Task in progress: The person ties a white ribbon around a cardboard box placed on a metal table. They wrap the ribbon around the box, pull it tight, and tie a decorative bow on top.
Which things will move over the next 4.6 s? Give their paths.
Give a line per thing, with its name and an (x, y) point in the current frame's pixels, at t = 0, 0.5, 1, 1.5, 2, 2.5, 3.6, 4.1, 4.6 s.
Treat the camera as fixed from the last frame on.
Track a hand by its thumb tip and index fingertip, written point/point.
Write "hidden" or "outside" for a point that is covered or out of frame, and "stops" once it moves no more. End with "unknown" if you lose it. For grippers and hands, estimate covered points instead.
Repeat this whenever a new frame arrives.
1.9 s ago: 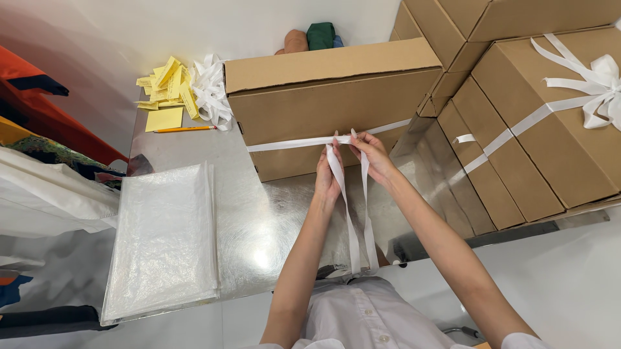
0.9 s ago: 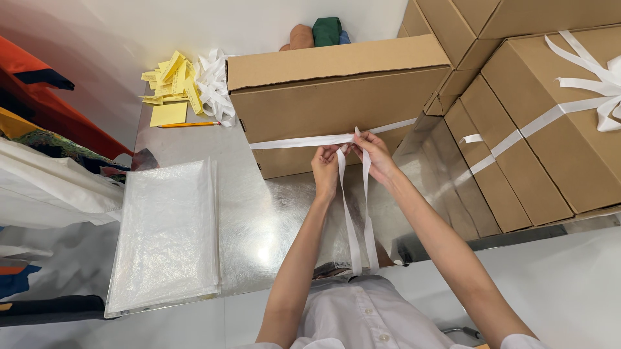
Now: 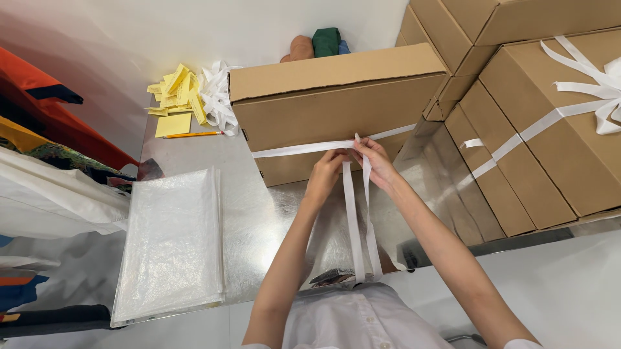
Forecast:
long white ribbon: (350, 146) (352, 147) (352, 146) (350, 146) (345, 148) (336, 149) (341, 147) stops
left hand: (339, 164)/(348, 163) (346, 166)/(352, 161) (346, 156)/(349, 145) (339, 154)/(345, 146) (333, 154)/(341, 147) (328, 145)/(335, 140) (337, 98)/(342, 104) (332, 91)/(347, 89) (333, 90)/(344, 89)
right hand: (354, 137)/(355, 143) (355, 138)/(356, 143) (356, 137)/(357, 143) (355, 136)/(357, 143) (352, 142)/(355, 149) (336, 160)/(336, 160) (327, 167)/(332, 167) (337, 164)/(344, 164) (339, 162)/(345, 165)

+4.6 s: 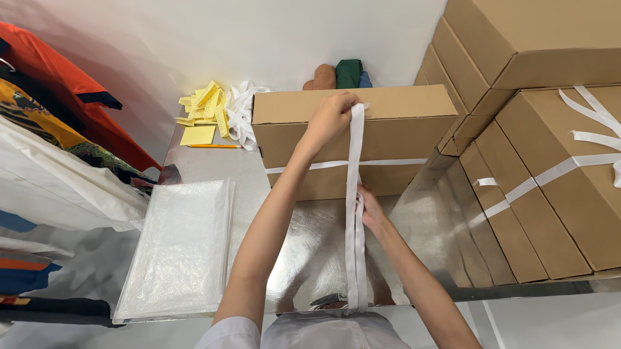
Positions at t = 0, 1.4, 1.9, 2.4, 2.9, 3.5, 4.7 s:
brown cardboard box: (350, 142) (354, 142) (354, 142) (354, 142) (349, 145) (352, 149) (360, 161)
long white ribbon: (353, 165) (357, 172) (353, 173) (358, 174) (358, 175) (361, 178) (365, 192)
left hand: (351, 114)/(361, 113) (360, 100)/(367, 93) (358, 105)/(365, 95) (352, 111)/(361, 92) (356, 110)/(354, 85) (356, 121)/(355, 89) (366, 176)/(362, 113)
right hand: (351, 183)/(357, 186) (343, 187)/(344, 188) (353, 194)/(360, 195) (353, 203)/(354, 201) (357, 201)/(358, 194) (359, 203)/(360, 194) (363, 217)/(362, 208)

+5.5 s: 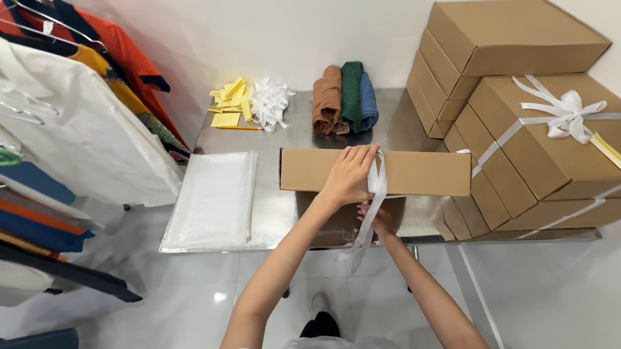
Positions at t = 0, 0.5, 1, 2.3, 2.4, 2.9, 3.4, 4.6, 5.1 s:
brown cardboard box: (375, 174) (351, 138) (350, 135) (355, 195) (355, 194) (359, 185) (359, 182) (366, 184) (366, 184)
long white ribbon: (377, 194) (353, 176) (339, 176) (342, 194) (344, 197) (362, 167) (366, 172) (367, 177) (373, 179)
left hand: (371, 195)/(378, 146) (319, 168)/(301, 117) (292, 170)/(274, 116) (325, 215)/(345, 169) (328, 214)/(349, 173) (346, 211)/(363, 197) (357, 224)/(365, 209) (367, 174)/(369, 171) (375, 179)/(377, 176)
right hand: (361, 208)/(361, 205) (383, 192)/(381, 186) (381, 188)/(380, 180) (363, 155)/(366, 157) (357, 156)/(362, 155) (355, 144)/(358, 143) (370, 156)/(372, 158) (374, 174)/(374, 173) (378, 178)/(378, 176)

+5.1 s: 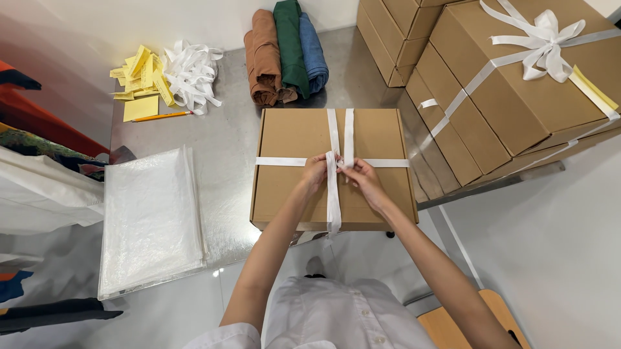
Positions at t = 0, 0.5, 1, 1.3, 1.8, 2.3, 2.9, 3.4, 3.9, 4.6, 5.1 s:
long white ribbon: (336, 163) (334, 166) (333, 163) (331, 162) (330, 162) (330, 162) (331, 161) (330, 157) (327, 161) (322, 163) (322, 162)
left hand: (339, 157)/(341, 153) (337, 161)/(341, 156) (333, 155)/(338, 153) (333, 154)/(337, 152) (333, 155)/(335, 155) (332, 157)/(334, 158) (332, 159)/(334, 160) (333, 153)/(333, 158) (327, 154)/(328, 157) (324, 155)/(325, 159) (321, 158)/(322, 161)
right hand: (340, 168)/(340, 164) (414, 159)/(389, 171) (373, 192)/(373, 185) (326, 185)/(336, 176) (328, 170)/(335, 165) (332, 160)/(338, 154) (331, 159)/(336, 157) (367, 119)/(361, 115) (421, 120)/(422, 123) (339, 156)/(344, 131) (334, 158)/(330, 154)

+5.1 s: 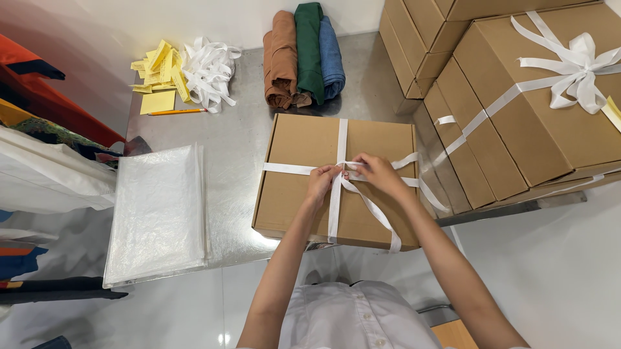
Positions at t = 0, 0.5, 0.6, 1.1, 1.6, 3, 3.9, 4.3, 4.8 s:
left hand: (342, 167)/(343, 170) (347, 167)/(348, 169) (347, 168)/(348, 170) (345, 165)/(348, 170) (342, 166)/(346, 171) (342, 164)/(344, 166) (335, 166)/(329, 165) (318, 173)/(314, 178) (275, 166)/(266, 174)
right hand: (356, 168)/(352, 164) (360, 148)/(364, 148) (359, 143)/(360, 141) (359, 156)/(364, 152) (354, 168)/(350, 162) (344, 175)/(344, 176) (356, 174)/(356, 177) (359, 175)/(361, 177) (360, 174)/(357, 161)

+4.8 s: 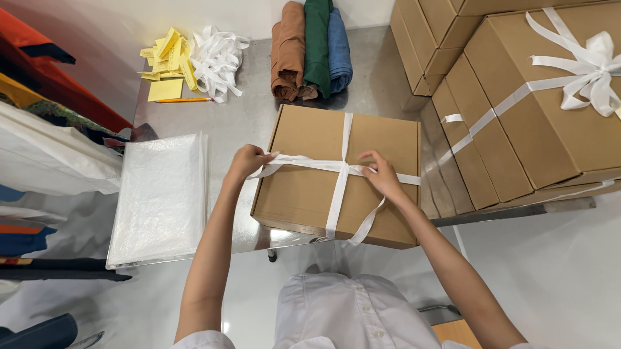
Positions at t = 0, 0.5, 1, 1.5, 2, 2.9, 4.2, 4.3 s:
left hand: (276, 156)/(268, 164) (253, 153)/(246, 158) (246, 172)/(250, 179) (251, 198)/(259, 206) (258, 167)/(253, 178) (244, 177)/(243, 188) (331, 171)/(337, 175) (334, 177)/(341, 175)
right hand: (360, 168)/(358, 155) (361, 174)/(346, 162) (357, 176)/(342, 169) (360, 167)/(343, 165) (370, 171)/(359, 157) (364, 180)/(347, 173) stops

